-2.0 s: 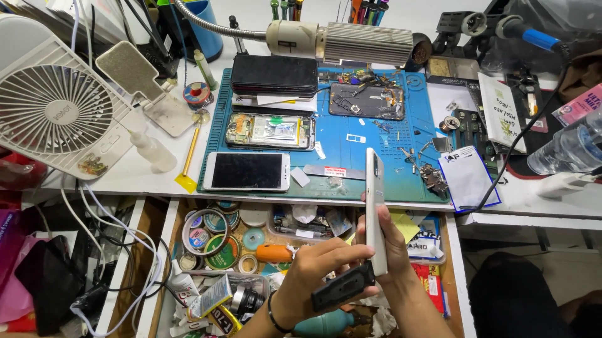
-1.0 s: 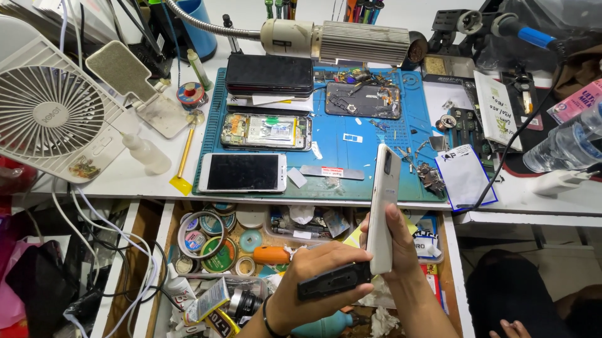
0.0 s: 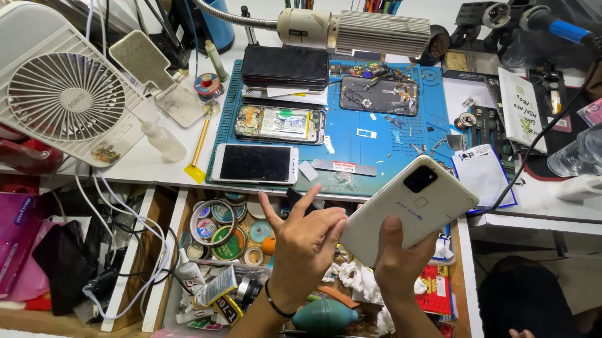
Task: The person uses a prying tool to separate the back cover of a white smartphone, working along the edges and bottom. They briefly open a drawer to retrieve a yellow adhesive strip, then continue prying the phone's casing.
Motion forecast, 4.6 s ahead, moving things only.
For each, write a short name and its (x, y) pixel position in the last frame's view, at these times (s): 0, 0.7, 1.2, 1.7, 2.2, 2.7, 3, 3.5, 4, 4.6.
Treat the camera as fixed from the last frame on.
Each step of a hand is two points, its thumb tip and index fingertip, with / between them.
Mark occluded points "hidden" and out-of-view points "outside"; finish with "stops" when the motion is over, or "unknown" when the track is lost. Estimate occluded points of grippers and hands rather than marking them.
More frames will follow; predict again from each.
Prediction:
white smartphone: (408, 212) (405, 207) (402, 203) (403, 201) (408, 201) (399, 204) (396, 204) (391, 206) (389, 204) (384, 208)
black prying tool: (306, 203) (314, 234) (317, 232) (323, 237) (323, 240) (320, 237) (321, 236) (323, 237) (319, 237) (315, 232)
left hand: (345, 225)/(348, 223) (297, 223)/(269, 206) (343, 232)/(351, 230) (346, 233)/(355, 234) (347, 235)/(353, 232) (344, 233)/(350, 231) (344, 231)/(354, 228) (347, 234)/(353, 235) (343, 231)/(347, 227) (338, 227)/(341, 223)
right hand: (394, 220)/(420, 202) (409, 211)/(404, 188) (424, 204)/(386, 184) (425, 194)/(391, 176) (425, 195)/(393, 178) (411, 199)/(382, 183) (406, 200)/(378, 185) (398, 200)/(371, 193) (395, 202)/(370, 191) (386, 207)/(364, 196)

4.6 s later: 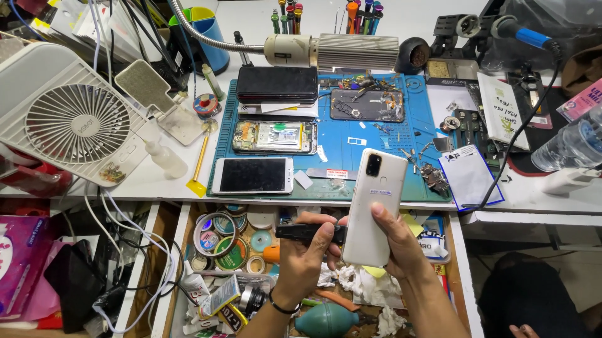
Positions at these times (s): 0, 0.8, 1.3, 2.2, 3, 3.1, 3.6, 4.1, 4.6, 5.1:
white smartphone: (374, 207) (367, 214) (361, 217) (343, 212) (352, 207) (354, 207) (352, 208) (350, 208) (352, 208) (354, 210)
black prying tool: (309, 233) (304, 227) (314, 234) (316, 236) (339, 236) (339, 235) (317, 249) (312, 260) (314, 254) (318, 255)
left hand: (331, 227)/(334, 223) (325, 221)/(328, 221) (342, 236)/(341, 227) (340, 233)/(343, 232) (359, 236)/(354, 239) (359, 235)/(355, 237) (342, 240)/(344, 232) (335, 247)/(334, 236) (339, 242)/(341, 234) (341, 243)/(345, 238)
right hand: (376, 206)/(356, 198) (366, 214)/(346, 208) (363, 208)/(337, 207) (348, 209)/(333, 200) (352, 246)/(336, 195) (352, 244)/(337, 190) (346, 240)/(364, 180) (340, 246)/(363, 179) (344, 244)/(367, 178) (350, 248)/(351, 177)

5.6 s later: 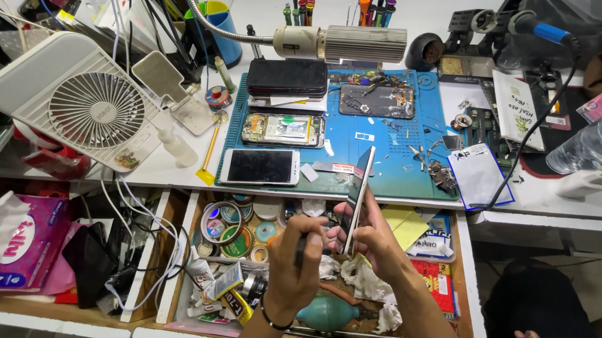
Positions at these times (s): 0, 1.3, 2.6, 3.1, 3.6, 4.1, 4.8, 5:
white smartphone: (357, 199) (359, 196) (369, 187) (364, 187) stops
black prying tool: (303, 247) (354, 240) (337, 212) (340, 201) (335, 222) (336, 212) (342, 201) (344, 207)
left hand: (320, 235)/(323, 236) (360, 240)/(351, 221) (341, 209)/(343, 204) (340, 201)/(341, 202) (324, 211)/(322, 203) (335, 209)/(337, 208) (338, 201)/(340, 202) (338, 205)/(339, 200)
right hand: (354, 233)/(349, 178) (363, 226)/(343, 191) (340, 223)/(387, 165) (333, 227)/(382, 168) (338, 231)/(375, 172) (335, 227)/(380, 170) stops

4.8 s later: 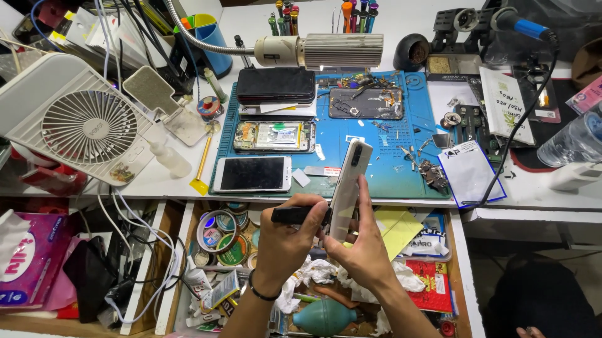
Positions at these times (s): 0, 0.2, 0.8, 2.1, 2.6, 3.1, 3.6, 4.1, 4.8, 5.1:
white smartphone: (347, 192) (349, 192) (345, 195) (402, 181) (400, 178) (383, 180) (370, 195) (364, 194) (362, 196) (357, 199)
black prying tool: (297, 215) (299, 221) (299, 226) (343, 195) stops
left hand: (323, 207)/(326, 208) (324, 211)/(326, 206) (318, 220)/(324, 211) (352, 204)/(330, 196) (346, 184)/(342, 165) (359, 239)/(370, 209) (329, 237)/(334, 204) (360, 243)/(347, 197) (348, 244)/(356, 209) (341, 243)/(349, 193)
right hand: (319, 233)/(363, 174) (321, 231)/(364, 173) (328, 241)/(357, 175) (434, 227)/(378, 173) (391, 224)/(399, 166) (362, 223)/(390, 166) (415, 201)/(369, 172) (377, 206)/(360, 176) (361, 213)/(371, 170) (353, 217)/(371, 169)

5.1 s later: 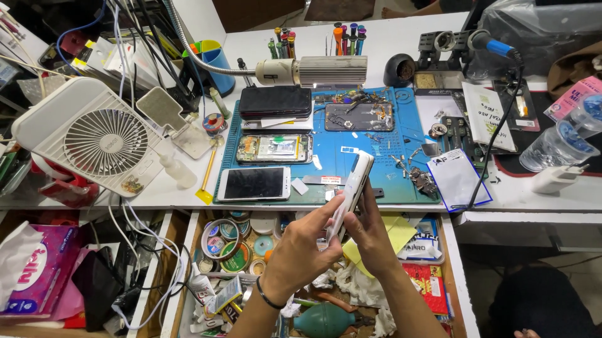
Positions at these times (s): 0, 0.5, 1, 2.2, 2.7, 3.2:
white smartphone: (350, 199) (352, 196) (370, 194) (362, 203) (368, 192) (367, 193)
left hand: (337, 240)/(342, 193) (341, 226)/(340, 184) (354, 222)/(356, 187) (347, 237)/(356, 200) (365, 206)/(364, 179) (361, 205)/(363, 178)
right hand: (346, 215)/(363, 173) (343, 220)/(368, 174) (358, 221)/(359, 183) (354, 227)/(353, 186) (341, 219)/(347, 196) (337, 222)/(352, 186)

